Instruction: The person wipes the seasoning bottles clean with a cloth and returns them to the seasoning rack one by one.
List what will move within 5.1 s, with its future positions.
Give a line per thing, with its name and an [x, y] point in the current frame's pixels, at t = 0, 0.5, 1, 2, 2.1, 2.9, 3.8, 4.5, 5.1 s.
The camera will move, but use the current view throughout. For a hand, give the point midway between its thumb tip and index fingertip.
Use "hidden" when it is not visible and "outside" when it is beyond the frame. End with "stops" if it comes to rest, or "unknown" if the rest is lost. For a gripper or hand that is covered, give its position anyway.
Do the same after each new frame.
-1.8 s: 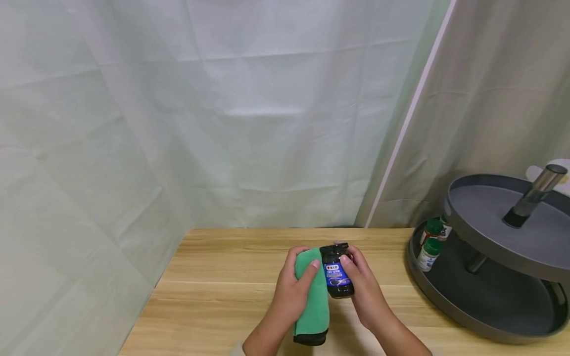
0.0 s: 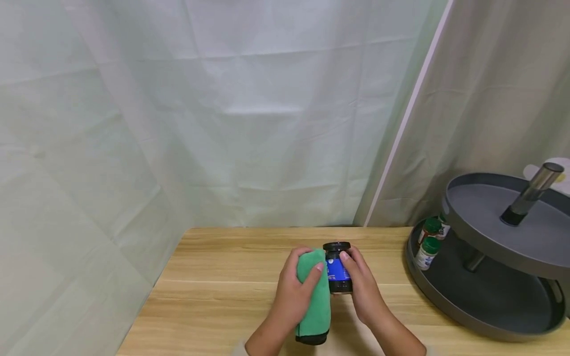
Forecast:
left hand: [310, 257] [321, 265] [307, 256] [320, 265] [319, 264] [315, 260] [310, 257] [320, 264] [312, 259]
right hand: [330, 251] [347, 246] [331, 248] [341, 242] [340, 243] [335, 249] [327, 251] [335, 247] [327, 250]

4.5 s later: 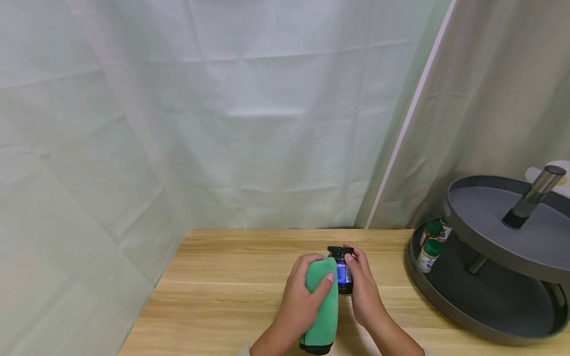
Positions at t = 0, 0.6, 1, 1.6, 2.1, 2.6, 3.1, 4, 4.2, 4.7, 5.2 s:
folded green cloth: [321, 305] [316, 299] [312, 296] [318, 301] [316, 298] [312, 295] [321, 303] [311, 293] [315, 296] [322, 301] [312, 294]
left hand: [321, 266] [314, 260] [308, 257] [317, 263] [314, 260] [307, 257] [319, 264] [306, 256] [311, 258] [322, 268] [304, 254]

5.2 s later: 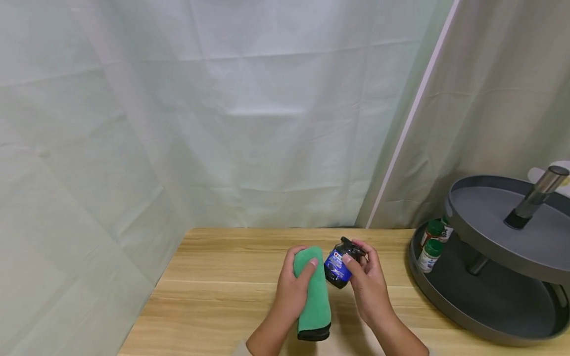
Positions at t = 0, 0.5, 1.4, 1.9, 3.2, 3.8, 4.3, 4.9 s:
dark jar with blue label: [342, 263] [347, 261] [356, 256] [356, 257] [356, 257] [352, 261] [355, 257] [351, 260]
folded green cloth: [313, 294] [313, 295] [326, 311] [322, 309] [323, 310] [316, 301] [325, 312] [315, 297]
left hand: [304, 254] [306, 255] [329, 275] [324, 270] [327, 273] [315, 263] [330, 276] [310, 256]
right hand: [340, 248] [345, 244] [357, 239] [356, 240] [356, 242] [352, 244] [358, 240] [348, 242]

